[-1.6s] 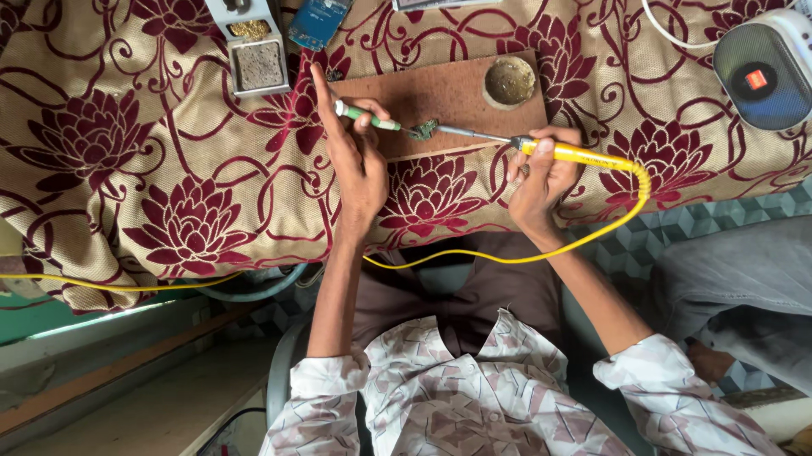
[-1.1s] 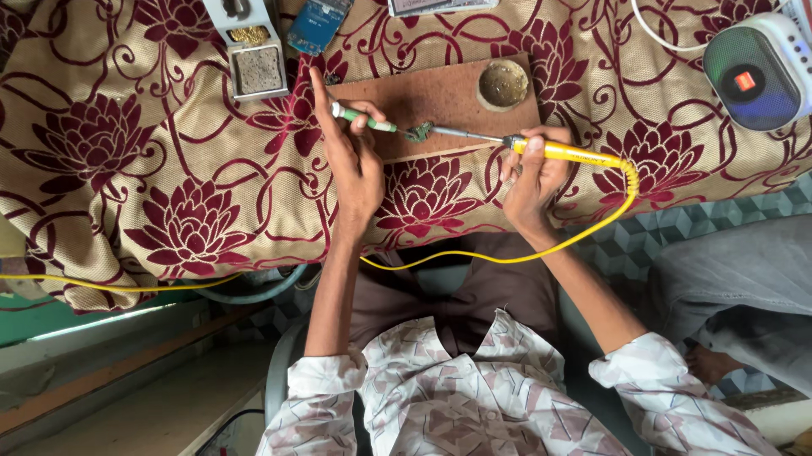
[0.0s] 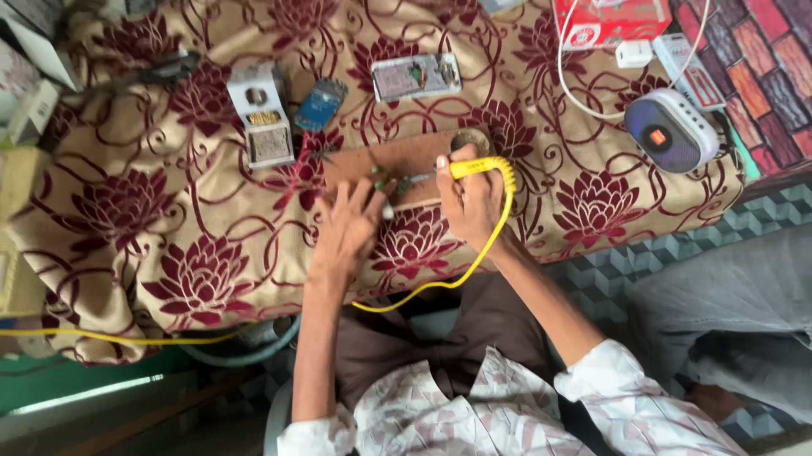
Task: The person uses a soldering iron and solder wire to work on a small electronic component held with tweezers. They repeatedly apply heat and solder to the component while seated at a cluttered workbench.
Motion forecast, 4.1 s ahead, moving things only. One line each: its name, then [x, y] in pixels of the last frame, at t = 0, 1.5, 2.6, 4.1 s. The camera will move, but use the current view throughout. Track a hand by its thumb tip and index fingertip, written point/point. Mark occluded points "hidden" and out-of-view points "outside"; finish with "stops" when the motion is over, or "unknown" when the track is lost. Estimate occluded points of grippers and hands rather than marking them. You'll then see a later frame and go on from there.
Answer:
yellow soldering iron: [459, 168] [423, 136] [485, 175] [528, 144]
green and white screwdriver: [387, 200] hidden [368, 193] [338, 159]
left hand: [369, 216]/[384, 183] [429, 147]/[436, 127] [510, 239]/[530, 216] [364, 193]/[388, 161]
right hand: [438, 162]/[446, 173] [674, 127]/[702, 116] [491, 203]/[505, 183] [544, 154]/[548, 148]

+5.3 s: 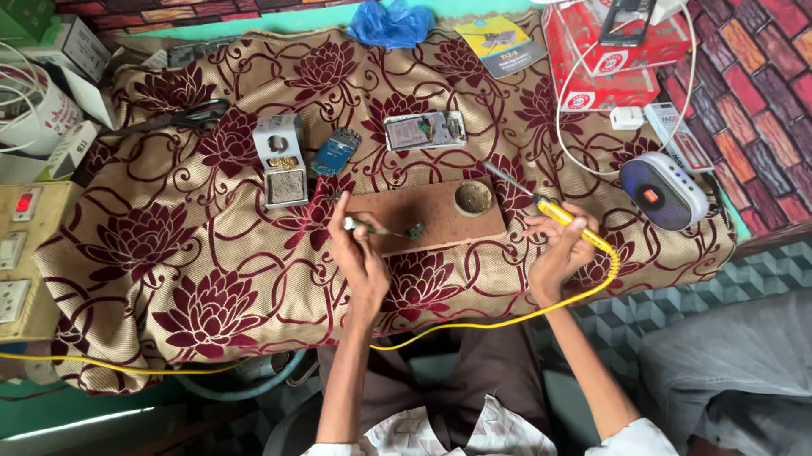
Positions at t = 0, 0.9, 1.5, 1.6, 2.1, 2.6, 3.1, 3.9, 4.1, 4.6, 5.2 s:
yellow soldering iron: [548, 208] [546, 205] [540, 210] [538, 212] [533, 223] [543, 211] [544, 212] [533, 218] [529, 215] [543, 215] [504, 234]
green and white screwdriver: [369, 228] [406, 220] [391, 217] [382, 221] [381, 219] [392, 234] [379, 230] [381, 229] [380, 229] [377, 230] [370, 224]
left hand: [358, 223]/[347, 192] [397, 234]/[401, 191] [380, 222]/[372, 191] [369, 220]/[360, 190] [370, 228]/[357, 189] [392, 238]/[369, 208] [376, 229]/[349, 199] [376, 235]/[348, 198] [373, 236]/[348, 200] [377, 243]/[347, 198] [367, 228]/[338, 197]
right hand: [580, 224]/[566, 209] [550, 220]/[558, 207] [548, 222]/[552, 209] [549, 226]/[552, 212] [561, 235]/[553, 221] [574, 214]/[563, 209] [575, 216]/[561, 209] [559, 214]/[546, 212] [553, 210]/[540, 212] [562, 213]/[554, 210] [518, 223]/[507, 229]

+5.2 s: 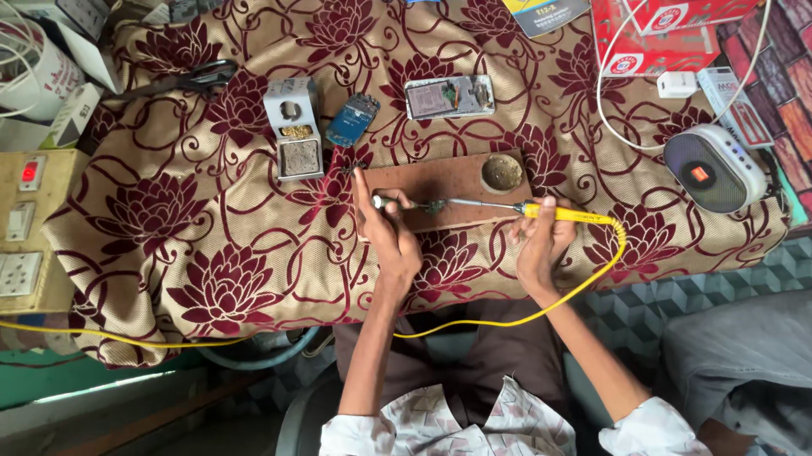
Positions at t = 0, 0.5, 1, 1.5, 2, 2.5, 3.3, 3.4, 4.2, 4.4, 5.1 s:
left hand: [386, 203]/[354, 170] [390, 206]/[358, 169] [390, 202]/[358, 167] [389, 204]/[358, 169] [389, 202]/[356, 171] [393, 205]/[363, 169] [388, 212]/[355, 173] [390, 215]/[356, 173] [392, 208]/[358, 172] [391, 207]/[359, 172] [404, 213]/[370, 169]
right hand: [548, 199]/[535, 205] [542, 203]/[529, 212] [541, 202]/[528, 209] [540, 203]/[528, 210] [539, 203]/[527, 211] [538, 202]/[526, 210] [539, 208]/[528, 215] [541, 207]/[529, 216] [540, 206]/[530, 214] [539, 207]/[530, 215] [533, 210]/[531, 224]

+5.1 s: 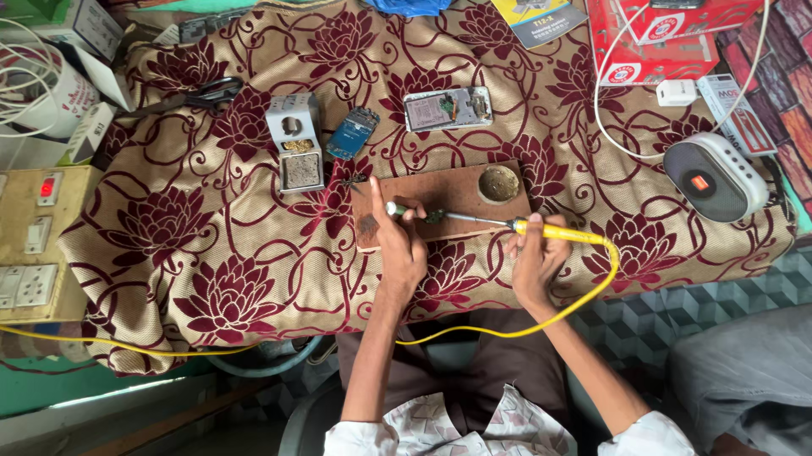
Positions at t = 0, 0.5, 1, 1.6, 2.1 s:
yellow soldering iron: [521, 227] [513, 219] [494, 213] [525, 216] [515, 217]
right hand: [533, 216]/[531, 230] [520, 208]/[523, 222] [489, 198]/[510, 206] [546, 201]/[536, 211] [531, 206]/[525, 215]

